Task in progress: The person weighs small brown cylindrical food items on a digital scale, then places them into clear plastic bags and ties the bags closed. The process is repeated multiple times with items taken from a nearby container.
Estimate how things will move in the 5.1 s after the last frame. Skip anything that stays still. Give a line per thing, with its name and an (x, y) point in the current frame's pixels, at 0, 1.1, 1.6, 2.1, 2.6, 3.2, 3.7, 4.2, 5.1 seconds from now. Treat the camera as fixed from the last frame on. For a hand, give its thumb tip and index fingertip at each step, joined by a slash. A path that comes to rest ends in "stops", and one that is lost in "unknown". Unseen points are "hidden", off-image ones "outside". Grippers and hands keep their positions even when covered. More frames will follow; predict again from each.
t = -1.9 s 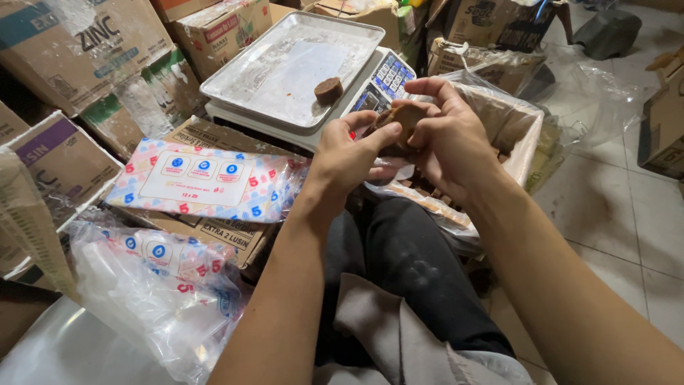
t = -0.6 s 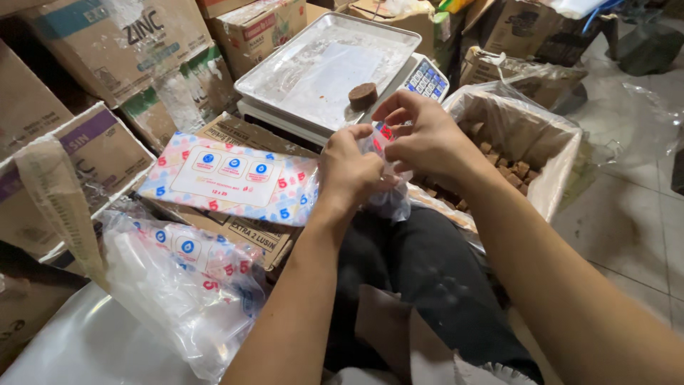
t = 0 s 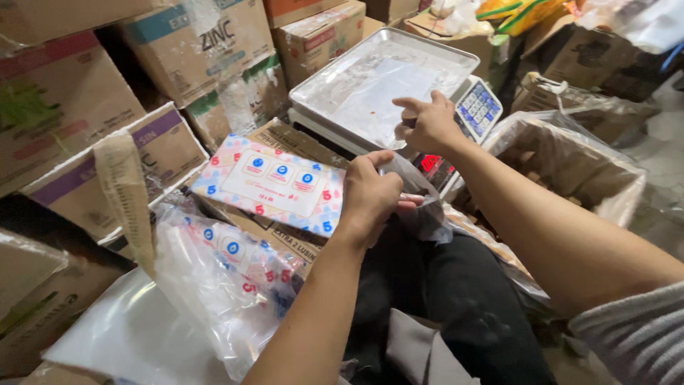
clear plastic bag: (422, 206) (423, 209) (437, 227) (447, 225) (448, 225) (488, 214) (495, 208) (505, 190) (508, 242)
brown cylindrical food piece: (410, 121) (428, 129) (433, 176) hidden hidden hidden hidden hidden hidden
left hand: (392, 183)/(394, 156) (390, 180)/(393, 154) (407, 183)/(420, 158) (431, 199)/(441, 169) (429, 201)/(413, 193) (512, 163)/(507, 155) (509, 142)/(483, 127) (515, 230)/(485, 185) (519, 158)/(520, 170)
right hand: (398, 132)/(395, 103) (416, 146)/(428, 105) (438, 203)/(429, 146) (453, 208)/(452, 190) (475, 203)/(475, 194) (541, 194)/(533, 166) (552, 180)/(552, 156) (545, 182)/(542, 153) (516, 219)/(519, 206)

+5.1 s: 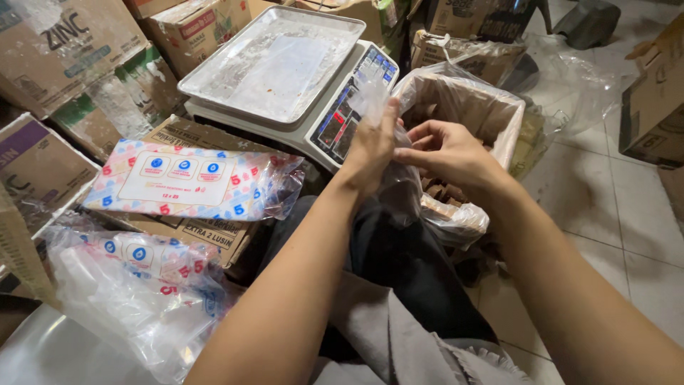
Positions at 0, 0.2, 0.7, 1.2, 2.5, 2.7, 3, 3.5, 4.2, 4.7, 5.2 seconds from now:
clear plastic bag: (399, 180) (409, 179) (417, 168) (422, 160) (394, 207) (382, 209) (385, 202) (410, 190) (423, 149) (403, 159) (418, 183)
left hand: (391, 99)/(399, 111) (420, 113)/(425, 120) (422, 119)/(423, 122) (440, 107)/(422, 115) (425, 154)/(437, 152) (423, 167)/(424, 178) (411, 182)/(407, 173) (434, 147)/(437, 148) (396, 137)/(389, 138) (413, 130)/(408, 138) (426, 128)/(430, 124)
right hand: (397, 156)/(403, 145) (411, 151)/(415, 142) (433, 140)/(430, 149) (434, 158)/(430, 139) (435, 161)/(387, 116) (441, 166)/(416, 138) (432, 179)/(439, 177) (457, 142)/(424, 150) (389, 153)/(386, 157) (406, 150)/(413, 143) (441, 123)/(435, 128)

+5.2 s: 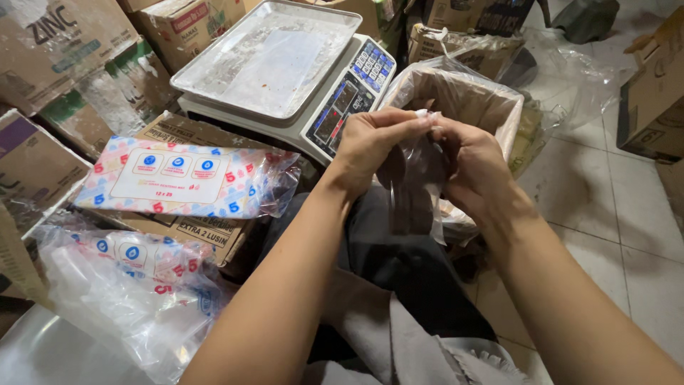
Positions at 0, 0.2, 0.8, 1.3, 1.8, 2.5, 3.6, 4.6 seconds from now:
clear plastic bag: (414, 182) (407, 205) (406, 210) (401, 201) (397, 195) (394, 196) (408, 180) (411, 184)
left hand: (420, 126)/(425, 121) (423, 140)/(422, 133) (413, 151)/(419, 141) (404, 135)/(388, 123) (401, 149)/(396, 142) (401, 145)/(398, 147) (416, 160)/(419, 136) (404, 158)/(412, 146)
right hand: (436, 120)/(430, 126) (431, 128)/(420, 133) (418, 155)/(420, 147) (412, 143)/(412, 144) (421, 153)/(408, 142) (411, 159)/(416, 146) (416, 143)/(418, 151) (419, 140)/(416, 165)

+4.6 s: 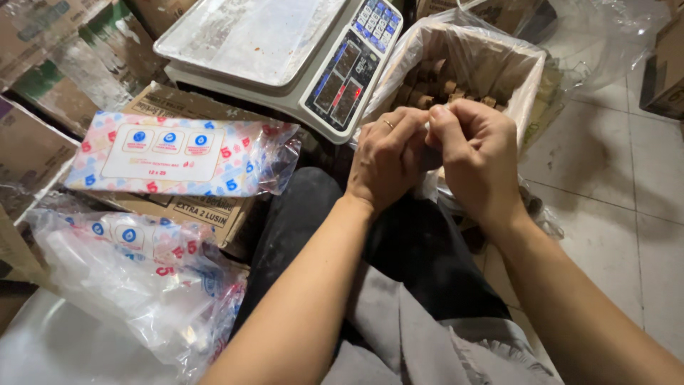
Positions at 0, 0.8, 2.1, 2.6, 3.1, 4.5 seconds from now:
clear plastic bag: (429, 160) (543, 188) hidden hidden hidden hidden
left hand: (421, 131)/(430, 116) (564, 135)/(549, 126) (546, 242)/(531, 220) (484, 184)/(469, 165) (402, 148)/(391, 139) (378, 151)/(379, 142)
right hand: (440, 109)/(435, 140) (537, 190)/(531, 166) (523, 229)/(520, 225) (508, 165)/(515, 158) (422, 129)/(428, 119) (370, 146)/(381, 113)

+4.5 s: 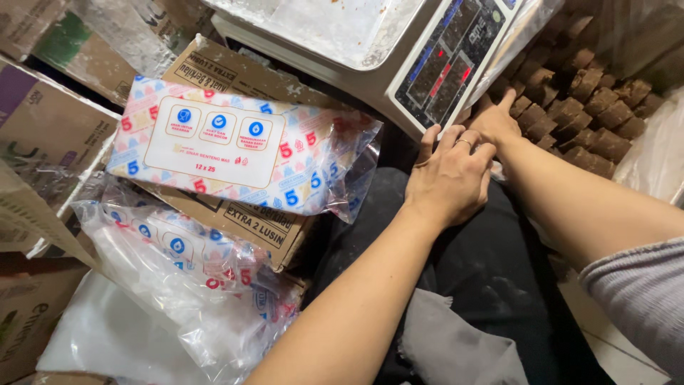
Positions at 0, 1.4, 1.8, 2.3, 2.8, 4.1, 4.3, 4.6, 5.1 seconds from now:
stack of brown cylindrical food pieces: hidden hidden hidden hidden hidden hidden outside outside (341, 27)
left hand: (487, 168)/(489, 155) (488, 164)/(488, 154) (489, 167)/(487, 156) (489, 169)/(488, 153) (488, 169)/(488, 157) (427, 122)/(412, 87) (433, 151)/(424, 116) stops
right hand: (454, 131)/(476, 86) (488, 112)/(492, 107) (507, 123)/(506, 122) (471, 136)/(477, 108) (470, 133)/(476, 108) unknown

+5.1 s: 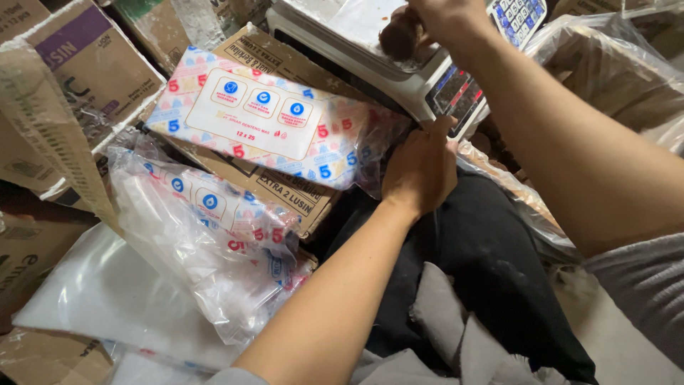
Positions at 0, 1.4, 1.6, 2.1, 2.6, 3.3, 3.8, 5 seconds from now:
stack of brown cylindrical food pieces: (402, 36) (431, 47) stops
left hand: (455, 147)/(451, 123) (457, 139)/(456, 133) (460, 141)/(457, 143) (460, 141)/(457, 141) (459, 141)/(456, 143) (452, 136)/(443, 105) (452, 132)/(443, 104) (456, 138)/(446, 110)
right hand: outside/(419, 5) (491, 24)/(490, 18) (540, 65)/(539, 59) (503, 180)/(503, 163) (502, 171)/(495, 161) (485, 45)/(495, 45) (456, 50)/(466, 47) (528, 184)/(555, 164)

